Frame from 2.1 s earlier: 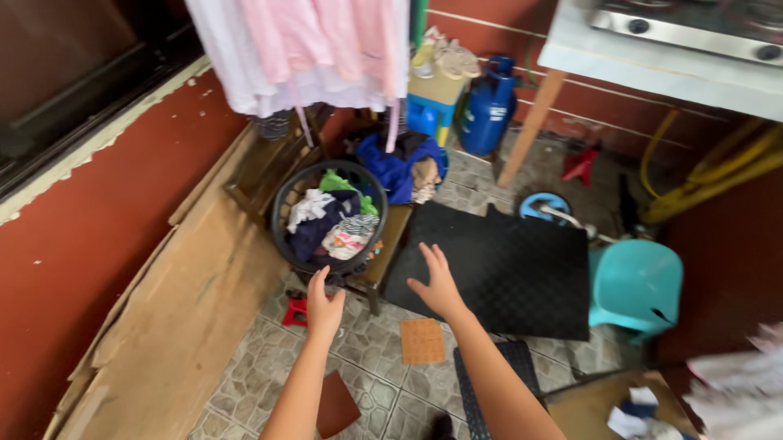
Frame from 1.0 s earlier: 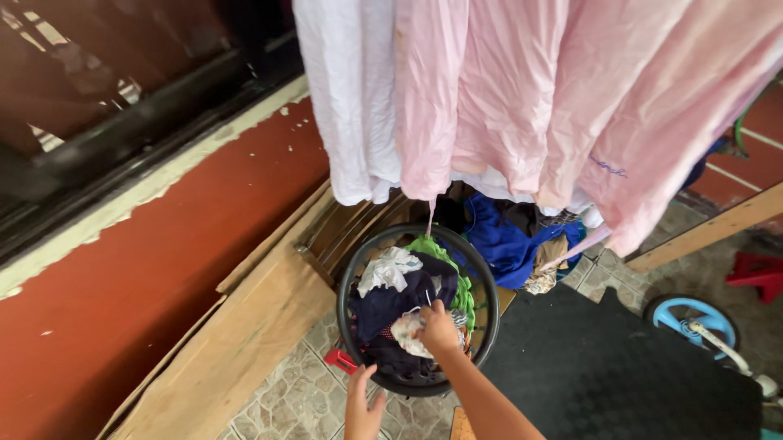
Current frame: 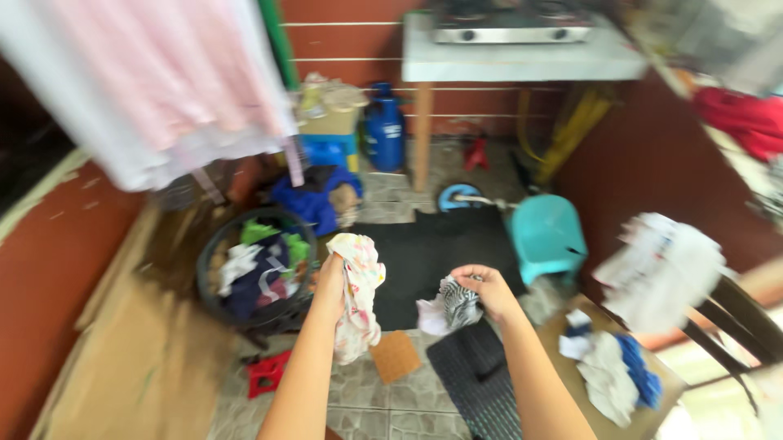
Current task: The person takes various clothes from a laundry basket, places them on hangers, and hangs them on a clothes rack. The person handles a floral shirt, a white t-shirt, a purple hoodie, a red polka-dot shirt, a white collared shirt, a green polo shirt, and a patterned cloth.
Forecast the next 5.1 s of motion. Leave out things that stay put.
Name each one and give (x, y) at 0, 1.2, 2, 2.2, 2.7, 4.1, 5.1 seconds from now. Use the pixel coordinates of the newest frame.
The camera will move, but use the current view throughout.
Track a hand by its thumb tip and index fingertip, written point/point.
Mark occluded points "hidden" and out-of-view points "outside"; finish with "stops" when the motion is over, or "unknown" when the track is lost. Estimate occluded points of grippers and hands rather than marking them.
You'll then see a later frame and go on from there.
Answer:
white baby shirt with pastel bear and rainbow print: (356, 293) (655, 343) (616, 297) (605, 291) (552, 276) (716, 270) (653, 248)
grey striped small garment: (453, 306) (687, 333) (585, 363) stops
left hand: (339, 248)/(356, 247) (627, 300)/(639, 301) (532, 276)/(529, 266) (505, 268)/(503, 260) (466, 239)/(470, 232) (644, 239)/(655, 226) (591, 223)/(603, 209)
right hand: (459, 279)/(455, 275) outside/(778, 274) (669, 256)/(661, 251) (669, 248)/(666, 242) (614, 242)/(615, 245) (720, 271)/(703, 255) outside

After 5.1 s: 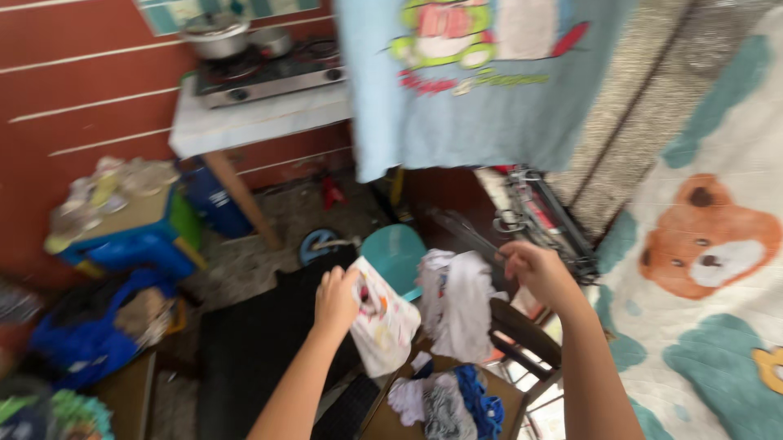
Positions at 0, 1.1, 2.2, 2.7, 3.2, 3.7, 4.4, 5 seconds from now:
white baby shirt with pastel bear and rainbow print: (383, 320) outside (206, 416) (255, 397) (433, 225) (498, 24) (378, 33) hidden
grey clothes hanger: (475, 238) (291, 317) (231, 309) (260, 268) (481, 7) outside hidden hidden
left hand: (350, 292)/(358, 274) (179, 354)/(174, 350) (149, 369)/(157, 358) (174, 337)/(176, 328) (275, 131)/(235, 69) (396, 60)/outside (125, 258)/(91, 217) outside
right hand: (517, 263)/(503, 254) (249, 377)/(243, 368) (308, 319)/(306, 310) (361, 291)/(364, 272) (650, 74)/(650, 84) outside (243, 185)/(225, 142) outside

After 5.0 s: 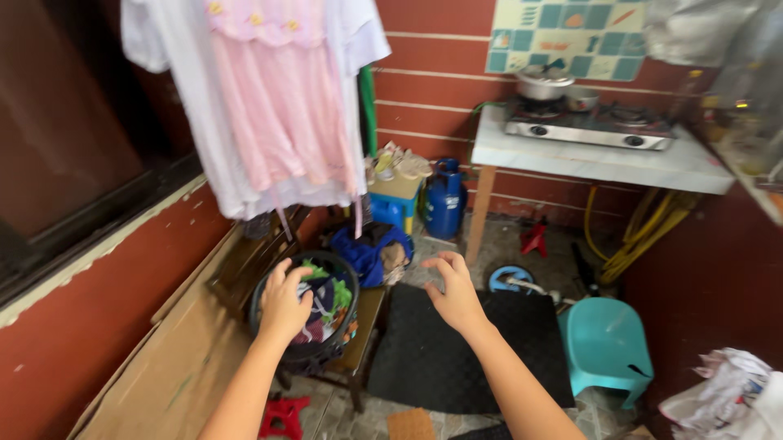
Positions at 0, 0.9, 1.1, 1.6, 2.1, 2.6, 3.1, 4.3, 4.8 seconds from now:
white t-shirt with dark lettering: (288, 292) (288, 292) (288, 292) (294, 294) (290, 258) (353, 306) (421, 365) (520, 334) (513, 375)
left hand: (311, 295)/(308, 273) (294, 312)/(278, 290) (299, 316)/(283, 295) (287, 341)/(278, 327) (280, 317)/(269, 304) (336, 301)/(332, 294) (361, 320)/(362, 307) (519, 363)/(502, 323) (516, 317)/(518, 315)
right hand: (427, 287)/(426, 267) (343, 296)/(336, 278) (329, 296)/(322, 278) (306, 300)/(306, 286) (308, 262)/(304, 258) (389, 306)/(383, 304) (489, 345)/(484, 326) (536, 282)/(525, 277) (536, 346)/(532, 343)

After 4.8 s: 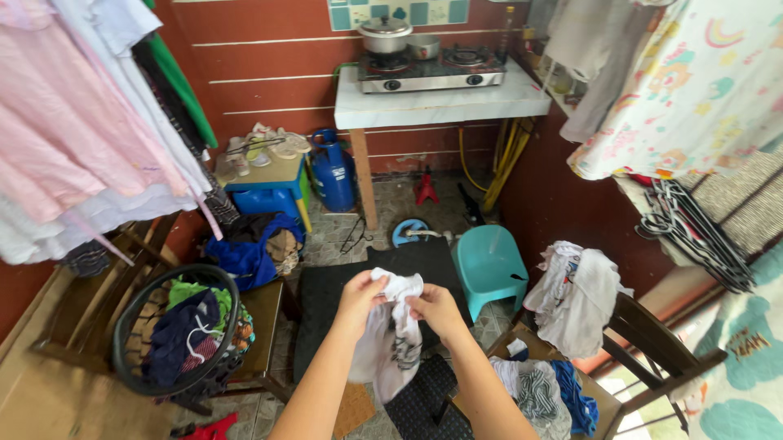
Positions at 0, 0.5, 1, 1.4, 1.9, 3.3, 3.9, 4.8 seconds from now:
white t-shirt with dark lettering: (391, 332) (419, 301) (481, 339) (566, 350) (595, 301) stops
navy-purple drawstring shorts: (181, 336) (181, 336) (181, 336) (181, 336) (181, 336) (181, 336) (201, 318) (167, 316)
left hand: (384, 279)/(387, 276) (384, 263)/(382, 249) (444, 296)/(445, 275) (528, 291)/(517, 290) (581, 274)/(563, 244) (173, 361)/(150, 345) (199, 378)/(186, 369) (144, 346)/(143, 360)
right hand: (408, 299)/(406, 297) (494, 302)/(500, 280) (550, 324)/(543, 303) (624, 324)/(626, 327) (618, 283)/(637, 261) (239, 320)/(229, 296) (232, 299)/(229, 282) (134, 264)/(119, 250)

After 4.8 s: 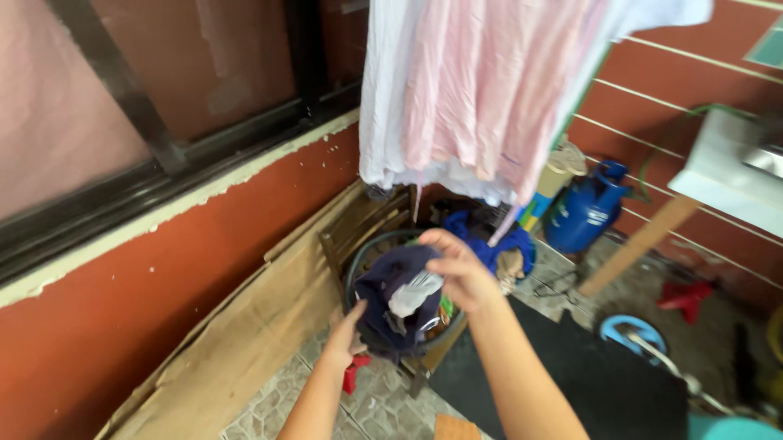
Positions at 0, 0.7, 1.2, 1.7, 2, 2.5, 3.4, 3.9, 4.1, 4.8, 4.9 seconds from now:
navy-purple drawstring shorts: (398, 299) (514, 427) outside outside outside (650, 407) (611, 381) (677, 403) (651, 394) (601, 416) (596, 439)
left hand: (361, 303)/(348, 303) (426, 311)/(449, 304) (496, 345)/(513, 335) (699, 424)/(701, 401) (647, 342)/(628, 326) (578, 291)/(546, 287) (556, 302)/(520, 298) (562, 277)/(557, 269) (593, 357)/(585, 329) (549, 338)/(541, 325) (598, 369)/(589, 348)
right hand: (430, 265)/(424, 240) (694, 433)/(687, 410) outside/(718, 435) outside outside outside outside/(758, 367) outside (685, 430)/(681, 399) (717, 402)/(704, 395) (660, 415)/(657, 412)

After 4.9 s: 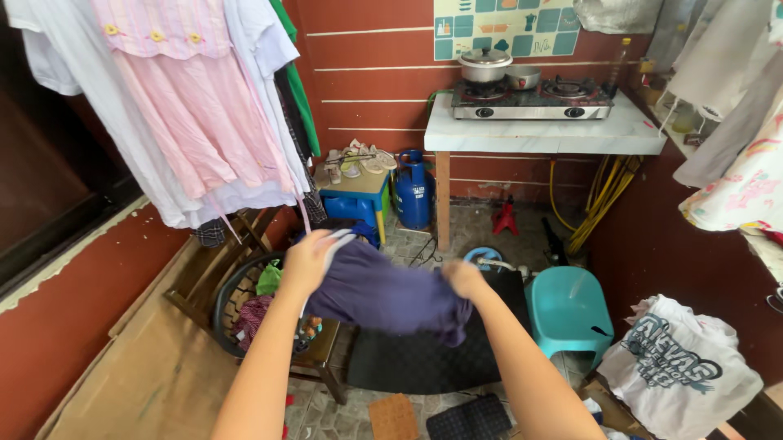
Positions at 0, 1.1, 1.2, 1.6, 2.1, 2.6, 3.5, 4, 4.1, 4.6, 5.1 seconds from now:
navy-purple drawstring shorts: (385, 293) (448, 342) (473, 339) (567, 347) (621, 362) (625, 358) (522, 331) (418, 347) (415, 351) (449, 350) (423, 323)
black clothes hanger: hidden hidden hidden hidden hidden outside (580, 286) (455, 306) (450, 306) (482, 293) (453, 267)
left hand: (334, 240)/(332, 233) (384, 309)/(414, 306) (422, 319)/(440, 297) (521, 284)/(540, 268) (611, 316)/(620, 300) (603, 313)/(611, 295) (506, 296)/(523, 268) (383, 289)/(421, 274) (357, 288)/(401, 279) (408, 282)/(411, 246) (386, 251)/(385, 244)
right hand: (442, 269)/(444, 270) (504, 313)/(500, 289) (531, 296)/(530, 283) (648, 315)/(645, 310) outside/(780, 336) outside (609, 316)/(599, 319) (481, 325)/(477, 328) (483, 325)/(487, 327) (507, 294)/(506, 283) (537, 305)/(528, 292)

